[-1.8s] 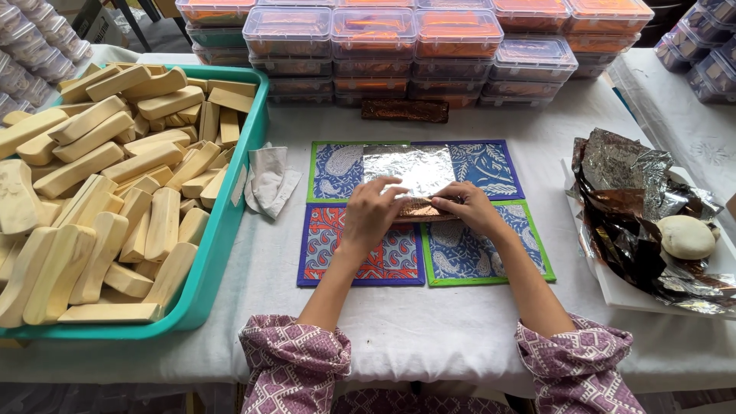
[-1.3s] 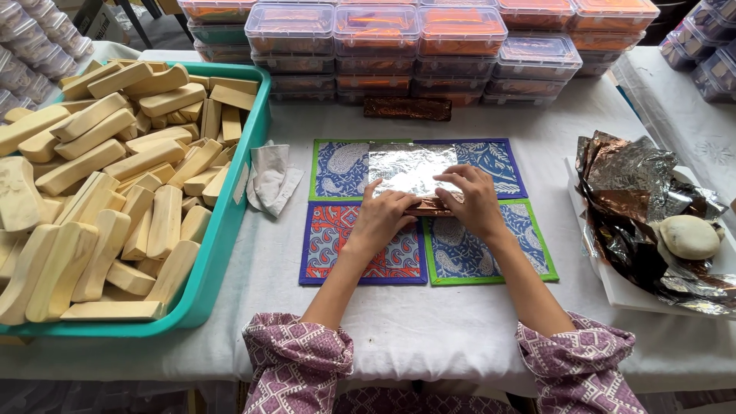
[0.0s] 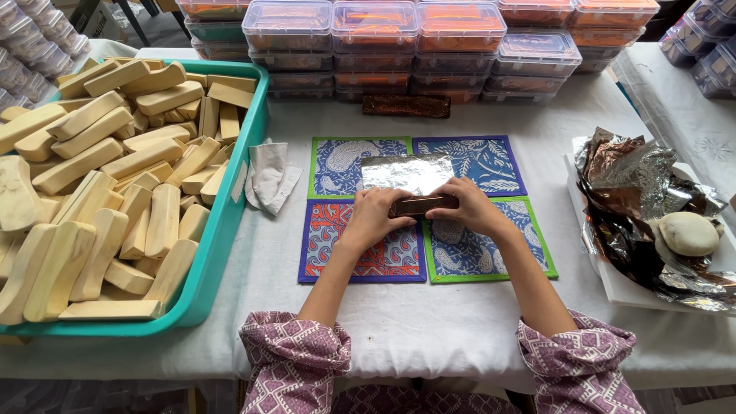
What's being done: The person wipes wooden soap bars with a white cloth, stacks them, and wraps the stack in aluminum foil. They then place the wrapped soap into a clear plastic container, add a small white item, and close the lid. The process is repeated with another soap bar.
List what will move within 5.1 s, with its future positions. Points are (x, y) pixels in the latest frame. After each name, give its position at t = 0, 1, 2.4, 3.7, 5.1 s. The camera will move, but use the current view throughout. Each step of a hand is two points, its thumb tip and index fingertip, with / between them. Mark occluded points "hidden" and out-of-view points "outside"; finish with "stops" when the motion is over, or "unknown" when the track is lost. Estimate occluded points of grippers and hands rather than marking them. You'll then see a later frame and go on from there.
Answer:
left hand: (415, 223)/(411, 199) (409, 224)/(408, 194) (410, 211)/(393, 198) (408, 210)/(400, 188) (403, 223)/(393, 197)
right hand: (429, 218)/(432, 202) (428, 213)/(429, 192) (429, 200)/(439, 190) (428, 212)/(430, 189) (428, 205)/(432, 188)

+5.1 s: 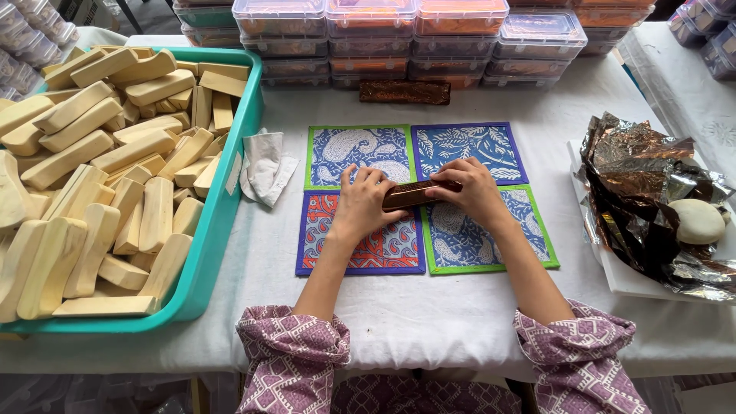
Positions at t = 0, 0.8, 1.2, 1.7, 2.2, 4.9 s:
copper foil-wrapped bar: (419, 193) (422, 197) (416, 127) (404, 87) (396, 90) (423, 100)
left hand: (404, 214)/(393, 188) (396, 215)/(394, 188) (391, 148)/(390, 121) (382, 113)/(387, 85) (383, 121)/(369, 85) unknown
right hand: (429, 195)/(433, 177) (441, 211)/(433, 179) (436, 148)/(433, 115) (425, 111)/(424, 80) (418, 115)/(424, 83) (407, 182)/(412, 155)

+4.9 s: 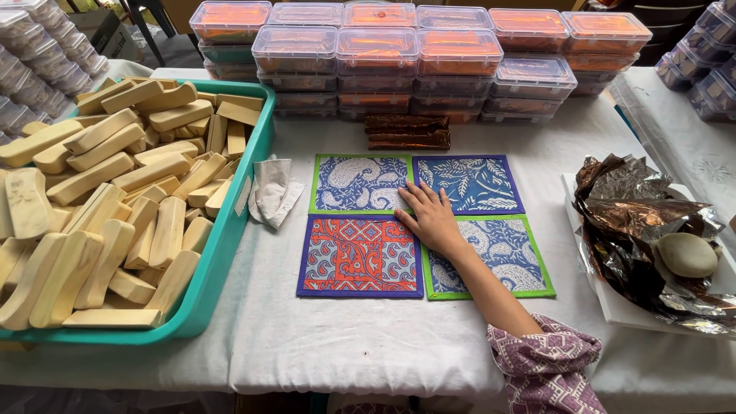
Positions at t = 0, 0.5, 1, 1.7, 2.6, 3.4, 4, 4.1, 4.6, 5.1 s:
clear plastic container with hinged lid: hidden hidden (73, 297) (410, 194) (414, 191) (430, 190) stops
white cloth: (274, 191) (274, 191) (274, 191) (275, 182) (435, 175) (417, 210) (433, 208) (419, 205) (408, 219) (404, 222)
right hand: (396, 214)/(402, 188) (395, 214)/(401, 188) (396, 216)/(400, 192) (443, 190)/(450, 161) (436, 186)/(436, 175) (418, 218)/(414, 210) (449, 204)/(445, 201) (434, 204)/(430, 200) (424, 228)/(414, 232) (411, 224)/(397, 224)

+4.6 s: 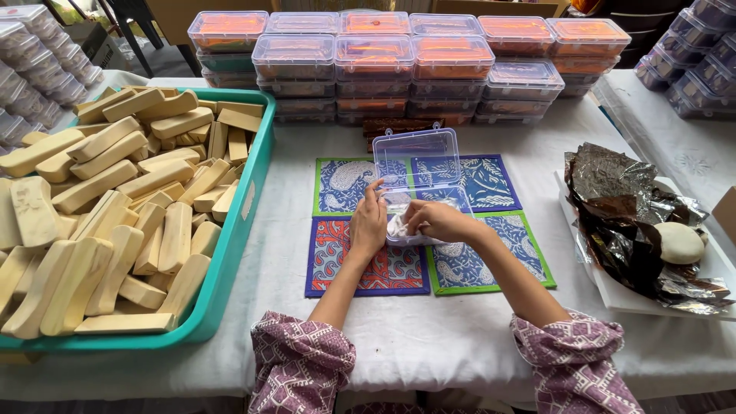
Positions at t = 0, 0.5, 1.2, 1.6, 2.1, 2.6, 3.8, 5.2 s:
white cloth: (401, 223) (397, 225) (392, 214) (390, 214) (392, 214) (392, 216) (423, 218) (423, 159)
left hand: (381, 198)/(378, 180) (381, 197)/(378, 180) (472, 323)/(532, 309) (493, 370)/(528, 341) (321, 348)/(346, 326) (419, 329)/(430, 282) (376, 197)/(375, 180) (380, 199)/(380, 183)
right hand: (417, 231)/(408, 235) (405, 228)/(390, 228) (397, 215)/(394, 216) (397, 214)/(393, 217) (399, 212)/(393, 215) (397, 214)/(390, 217) (441, 222)/(427, 223) (449, 157)/(445, 147)

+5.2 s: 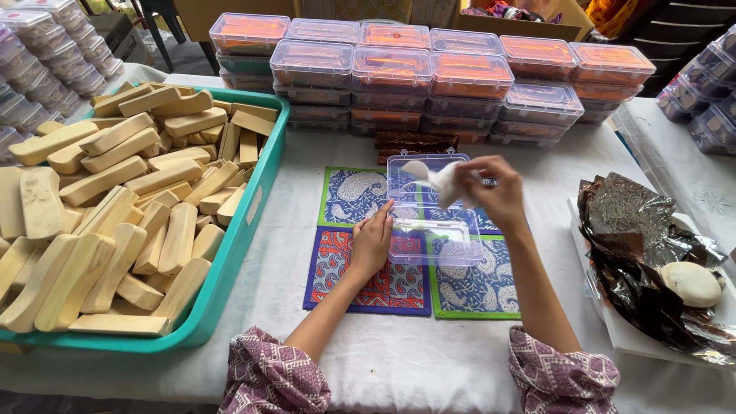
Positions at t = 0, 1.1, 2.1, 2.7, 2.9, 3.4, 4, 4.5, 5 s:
copper foil-wrapped bar: (414, 154) (414, 154) (412, 135) (422, 171) (415, 176) (402, 194) (435, 221) (437, 239) (438, 243)
clear plastic container with hinged lid: (431, 214) (439, 192) (438, 195) (427, 211) stops
white cloth: (437, 181) (539, 168) stops
left hand: (390, 217)/(392, 201) (366, 156)/(380, 163) (401, 156)/(386, 131) (414, 192)/(384, 186) (415, 200)/(386, 191) (420, 212)/(389, 189) (420, 225)/(392, 187) (420, 245)/(414, 236) (414, 239)/(408, 235)
right hand: (465, 181)/(461, 170) (483, 187)/(485, 158) (476, 187)/(481, 160) (432, 176)/(433, 163) (419, 186)/(420, 175) (414, 198)/(413, 184) (440, 215)/(436, 209) (438, 228)/(436, 233) (443, 241)/(438, 232)

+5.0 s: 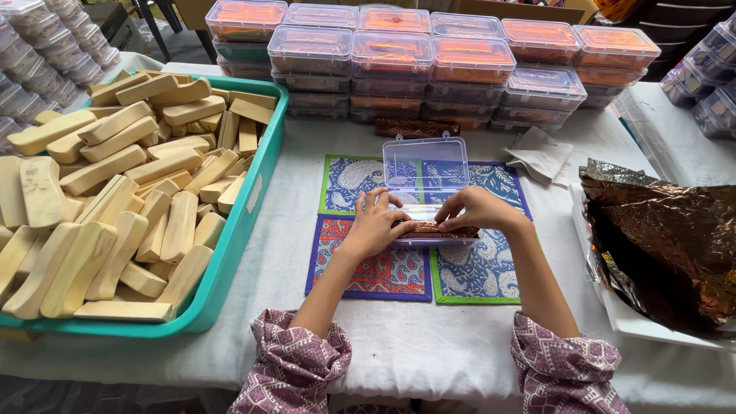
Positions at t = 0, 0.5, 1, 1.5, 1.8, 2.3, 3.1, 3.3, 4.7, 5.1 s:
round white stone: (691, 266) (691, 266) (691, 266) (691, 266) (691, 266) (703, 273) (694, 225) (630, 253) (631, 246) (631, 246)
left hand: (413, 226)/(408, 222) (431, 246)/(423, 222) (432, 248)/(424, 222) (433, 247)/(424, 221) (432, 249)/(423, 223) (433, 249)/(424, 224) (433, 248)/(424, 224) (432, 249)/(423, 224) (414, 226)/(411, 203) (437, 242)/(420, 225)
right hand: (442, 228)/(438, 219) (449, 228)/(440, 216) (469, 238)/(448, 208) unknown

